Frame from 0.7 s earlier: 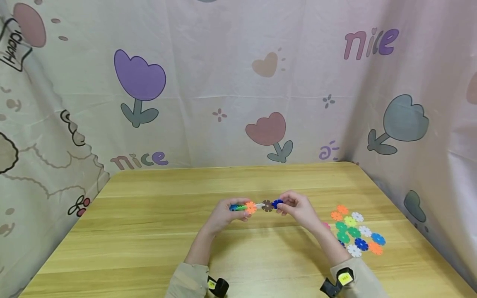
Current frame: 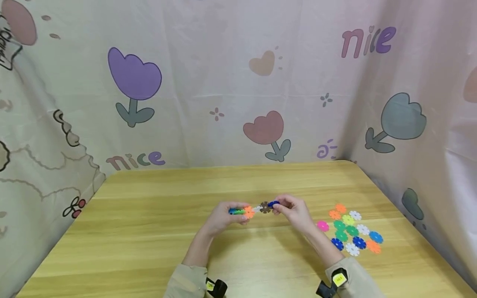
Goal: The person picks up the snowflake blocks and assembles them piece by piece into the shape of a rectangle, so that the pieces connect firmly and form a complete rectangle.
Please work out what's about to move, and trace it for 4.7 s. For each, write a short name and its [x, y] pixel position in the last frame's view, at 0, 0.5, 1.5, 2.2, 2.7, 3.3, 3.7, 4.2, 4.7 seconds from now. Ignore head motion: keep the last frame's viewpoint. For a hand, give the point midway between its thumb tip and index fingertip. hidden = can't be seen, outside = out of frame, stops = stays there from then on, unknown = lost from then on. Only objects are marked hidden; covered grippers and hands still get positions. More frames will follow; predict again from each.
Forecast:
multicolored snowflake block chain: [248, 212] [256, 212] [248, 222] stops
pink snowflake block: [323, 226] [323, 226] [323, 226] [323, 226] [323, 226] [323, 226] [322, 225] [316, 219] [289, 203]
left hand: [244, 214] [248, 211] [254, 218] [256, 216] [254, 215] [252, 214] stops
right hand: [270, 206] [275, 203] [265, 213] [265, 212] [290, 203] [316, 221] [316, 227] [309, 220] [282, 203]

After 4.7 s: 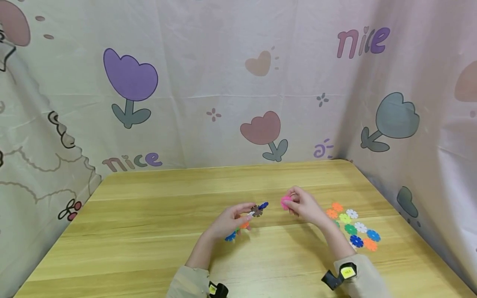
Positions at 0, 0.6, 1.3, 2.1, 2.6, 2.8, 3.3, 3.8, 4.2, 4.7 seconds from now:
multicolored snowflake block chain: [245, 221] [246, 221] [246, 221] [246, 221] [245, 222] [245, 221] [246, 223] [246, 231] [243, 236] [242, 239]
dark blue snowflake block: [263, 205] [264, 205] [263, 206] [264, 206] [264, 207] [263, 206] [263, 206] [260, 211] [256, 214] [252, 214]
pink snowflake block: [287, 203] [274, 198] [272, 200] [273, 200] [270, 202] [270, 201] [269, 200] [265, 203] [260, 206] [253, 206]
left hand: [249, 212] [249, 212] [250, 212] [251, 213] [250, 214] [249, 213] [250, 213] [254, 222] [250, 214] [249, 210]
right hand: [280, 202] [268, 197] [267, 200] [268, 199] [265, 201] [265, 201] [263, 200] [260, 203] [256, 206] [251, 208]

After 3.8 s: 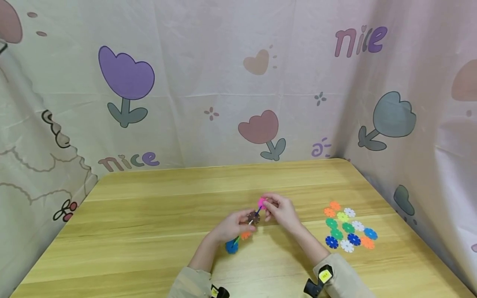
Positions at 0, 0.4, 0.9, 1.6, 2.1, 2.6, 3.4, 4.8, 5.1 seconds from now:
multicolored snowflake block chain: [244, 231] [241, 236] [240, 239] [238, 239] stops
dark blue snowflake block: [258, 210] [254, 213] [250, 213] [246, 212] [244, 211] [243, 210] stops
pink snowflake block: [263, 203] [258, 206] [251, 206] [248, 205] [246, 204] [244, 204] stops
orange snowflake block: [329, 213] [329, 213] [329, 213] [329, 213] [329, 212] [329, 212] [326, 211] [252, 203] [250, 203]
left hand: [253, 221] [248, 214] [247, 210] [242, 208] [241, 207] [239, 207] stops
right hand: [258, 202] [254, 205] [249, 207] [276, 199] [316, 202] [329, 213] [322, 211] [250, 202] [248, 203]

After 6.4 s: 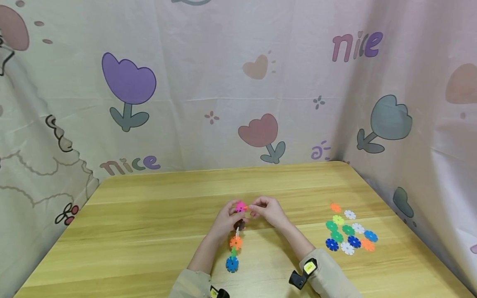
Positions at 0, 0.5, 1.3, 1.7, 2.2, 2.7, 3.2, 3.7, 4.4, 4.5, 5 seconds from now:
orange snowflake block: [335, 209] [335, 209] [335, 209] [335, 209] [335, 207] [334, 206] [335, 207] [307, 202] [268, 203] [263, 205] [255, 209]
right hand: [245, 210] [243, 211] [263, 204] [288, 205] [327, 200] [334, 208] [333, 210] [303, 201] [263, 205] [258, 206] [250, 209]

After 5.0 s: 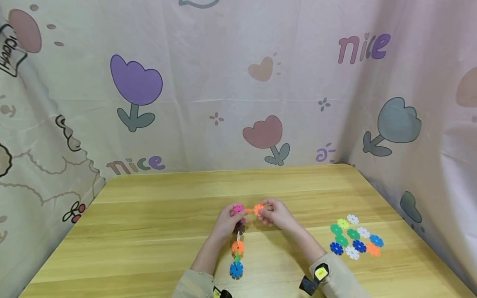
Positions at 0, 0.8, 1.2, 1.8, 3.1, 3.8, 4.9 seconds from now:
orange snowflake block: [259, 210] [255, 210] [254, 210] [251, 212] stops
right hand: [254, 211] [251, 212] [249, 212] [246, 213] [308, 208] [344, 217] [342, 226]

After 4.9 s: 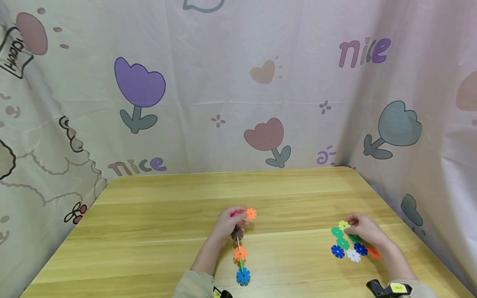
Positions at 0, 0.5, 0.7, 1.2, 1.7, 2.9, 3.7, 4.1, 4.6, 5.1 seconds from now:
yellow snowflake block: [344, 225] [335, 218] [324, 214] [293, 210] [269, 210] [259, 213] stops
right hand: [344, 228] [333, 220] [321, 215] [290, 207] [267, 210] [257, 214] stops

